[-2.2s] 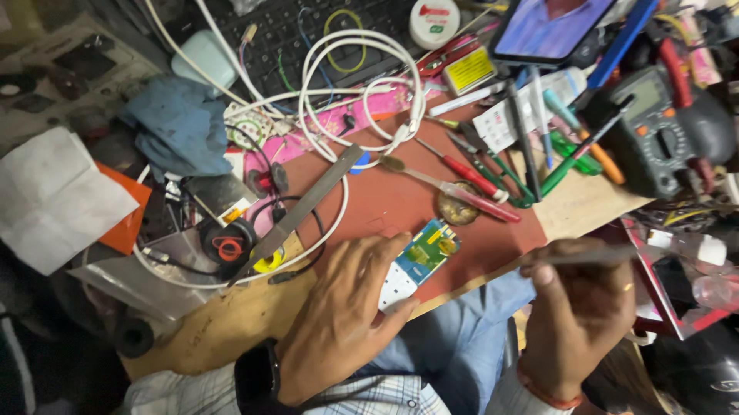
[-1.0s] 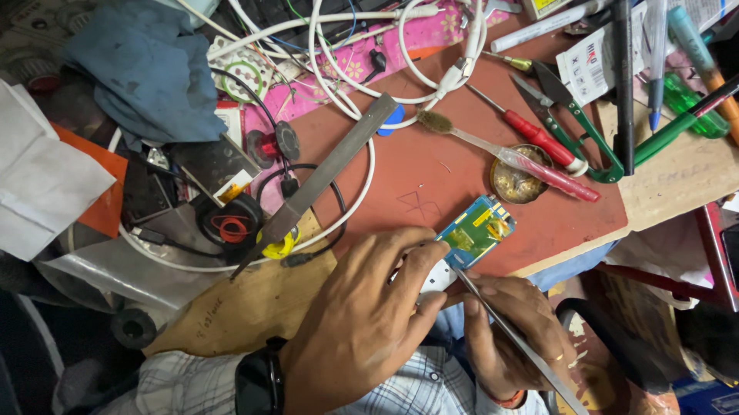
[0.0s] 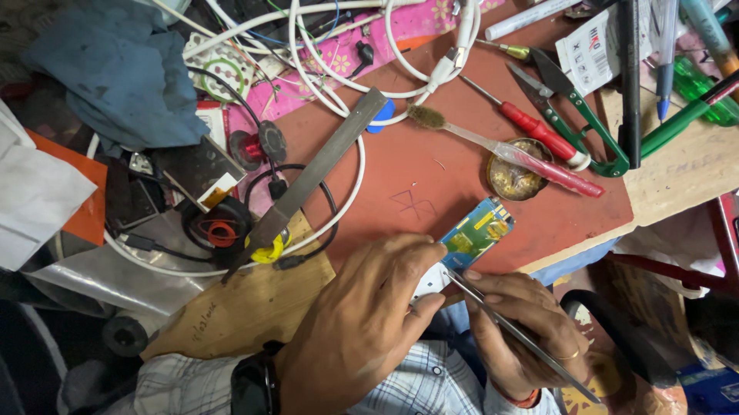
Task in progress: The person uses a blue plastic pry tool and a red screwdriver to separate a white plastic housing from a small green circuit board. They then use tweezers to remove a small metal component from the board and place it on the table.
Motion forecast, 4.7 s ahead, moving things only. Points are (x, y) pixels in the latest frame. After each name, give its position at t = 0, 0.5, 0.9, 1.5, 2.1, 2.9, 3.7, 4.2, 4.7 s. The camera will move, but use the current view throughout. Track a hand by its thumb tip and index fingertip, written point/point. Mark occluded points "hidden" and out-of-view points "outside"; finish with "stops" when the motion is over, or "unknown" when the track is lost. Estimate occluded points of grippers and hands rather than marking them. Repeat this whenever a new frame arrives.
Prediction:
blue-green circuit board with white keypad: (461, 249) (462, 251) (464, 252) (501, 323) (522, 361) (447, 213) (432, 213) (431, 225) (435, 232)
metal tweezers: (522, 335) (531, 332) (544, 326) (675, 297) (451, 187) stops
small thin metal pin: hidden hidden hidden hidden hidden hidden (563, 278) (468, 244) (464, 253)
left hand: (440, 302)/(436, 241) (441, 303)/(437, 247) (442, 301)/(438, 246) (456, 334)/(471, 280) (481, 386)/(498, 342) (436, 247)/(439, 204) (433, 253)/(414, 214) (431, 256)/(415, 233) (433, 262)/(422, 240)
right hand: (471, 292)/(501, 298) (480, 297)/(502, 293) (488, 293)/(514, 291) (608, 286)/(663, 249) (484, 230)/(494, 200) unknown

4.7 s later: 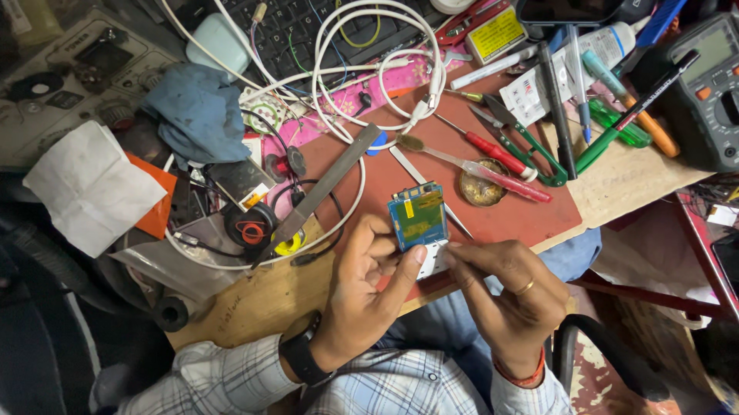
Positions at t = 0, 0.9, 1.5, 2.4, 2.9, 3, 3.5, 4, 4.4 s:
blue-green circuit board with white keypad: (421, 231) (421, 233) (422, 238) (423, 239) (422, 235) (424, 235) (435, 240) stops
small thin metal pin: (445, 247) (445, 251) (443, 254) (443, 256) (454, 252) (459, 253) (463, 268) stops
right hand: (452, 256)/(464, 244) (456, 255)/(465, 245) (453, 255)/(463, 248) (451, 256)/(462, 248) (462, 254)/(477, 249) (467, 256)/(481, 253) (460, 263)/(515, 262) (457, 263)/(519, 257) (455, 262)/(522, 256)

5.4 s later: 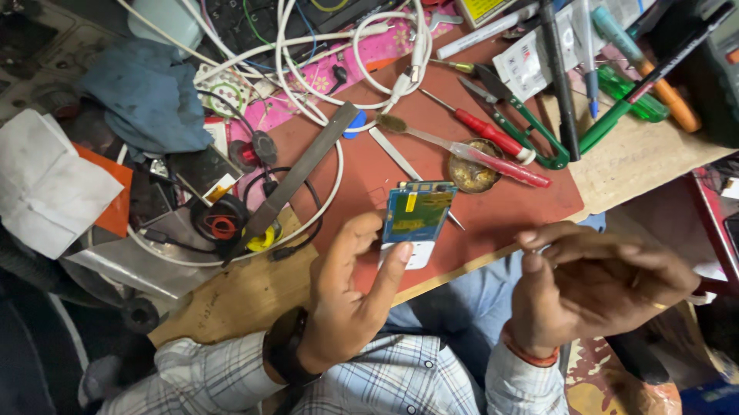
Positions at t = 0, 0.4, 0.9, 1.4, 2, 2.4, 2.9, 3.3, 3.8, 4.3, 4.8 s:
blue-green circuit board with white keypad: (415, 225) (432, 265) (384, 269) (380, 269) (410, 319) (403, 235) (407, 227) stops
metal tweezers: (413, 175) (413, 175) (413, 175) (413, 175) (445, 151) stops
small thin metal pin: (540, 248) hidden hidden hidden hidden hidden hidden (423, 258) (419, 253) (414, 246) (412, 241)
red screwdriver: (482, 128) (482, 128) (482, 128) (482, 128) (489, 106) stops
round flux tin: (472, 166) (472, 166) (472, 166) (472, 166) (473, 132) stops
green-handled thread snips: (515, 118) (515, 118) (515, 118) (515, 118) (522, 104) stops
left hand: (406, 251)/(397, 221) (400, 274)/(426, 234) (378, 297)/(393, 245) (369, 296)/(383, 239) (397, 343)/(427, 286) (400, 261)/(403, 205) (398, 256)/(398, 204) (387, 239)/(399, 201) stops
right hand: (534, 237)/(625, 253) (538, 216)/(565, 215) (500, 239)/(476, 209) (455, 216)/(467, 206) (498, 189)/(513, 167) (542, 227)/(559, 222) (489, 264)/(509, 272) (423, 265)/(445, 275) (422, 259)/(445, 267) (422, 262)/(429, 244) (419, 255)/(427, 240)

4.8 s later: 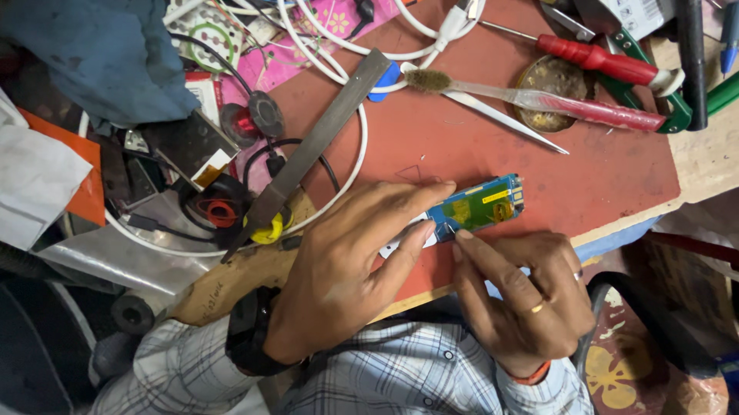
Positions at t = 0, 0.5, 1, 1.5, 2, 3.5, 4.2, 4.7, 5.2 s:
blue-green circuit board with white keypad: (450, 216) (451, 215) (451, 215) (451, 212) (450, 205) (447, 216) (455, 216) (459, 207) (463, 203)
small thin metal pin: (451, 229) (451, 228) (452, 228) (564, 170) (565, 160) stops
blue-handled blade tool: outside outside outside outside outside outside outside (714, 158) (576, 320)
left hand: (423, 229)/(442, 182) (424, 229)/(443, 181) (423, 228)/(443, 181) (421, 226)/(437, 181) (406, 249)/(423, 223) (421, 272)/(425, 214) (422, 265)/(426, 207) (437, 268)/(447, 218) (424, 264)/(443, 227)
right hand: (458, 246)/(472, 232) (458, 239)/(473, 227) (460, 241)/(474, 231) (584, 205)/(589, 186) (585, 185)/(600, 176) outside outside outside (566, 306)/(600, 293)

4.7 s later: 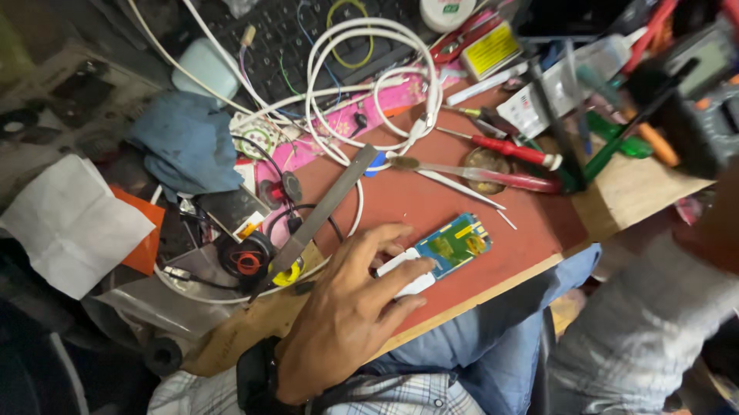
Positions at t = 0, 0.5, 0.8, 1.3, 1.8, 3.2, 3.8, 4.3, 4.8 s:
blue-handled blade tool: (595, 201) (535, 346) (476, 362) (465, 368) (461, 363) (459, 376) (453, 374) (463, 380) (466, 378)
left hand: (421, 306)/(425, 264) (411, 303)/(423, 272) (413, 304)/(423, 274) (409, 303)/(420, 274) (406, 300)/(419, 273) (409, 300)/(418, 271) (407, 311)/(416, 274) stops
right hand: (693, 111)/(734, 93) (529, 339)/(551, 324) (457, 345)/(464, 331) (443, 340)/(452, 328) (447, 337)/(451, 324) (441, 351)/(450, 325) (439, 354)/(446, 329) (441, 355)/(454, 339) (439, 359)/(455, 335)

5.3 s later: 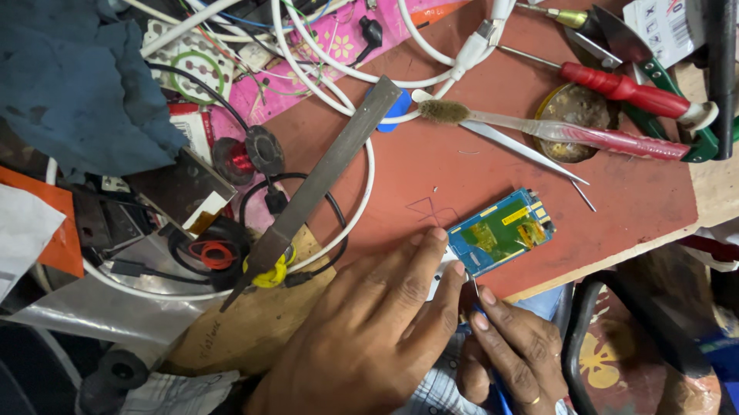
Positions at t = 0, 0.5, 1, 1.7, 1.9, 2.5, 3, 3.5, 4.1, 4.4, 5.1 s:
right hand: (469, 324)/(482, 320) (473, 324)/(484, 318) (474, 321)/(485, 312) (475, 325)/(485, 308) (466, 335)/(481, 306) (472, 346)/(494, 321) (476, 327)/(491, 320) (477, 330)/(488, 320) (476, 324)/(487, 317) (465, 329)/(481, 316) (470, 326)/(486, 319)

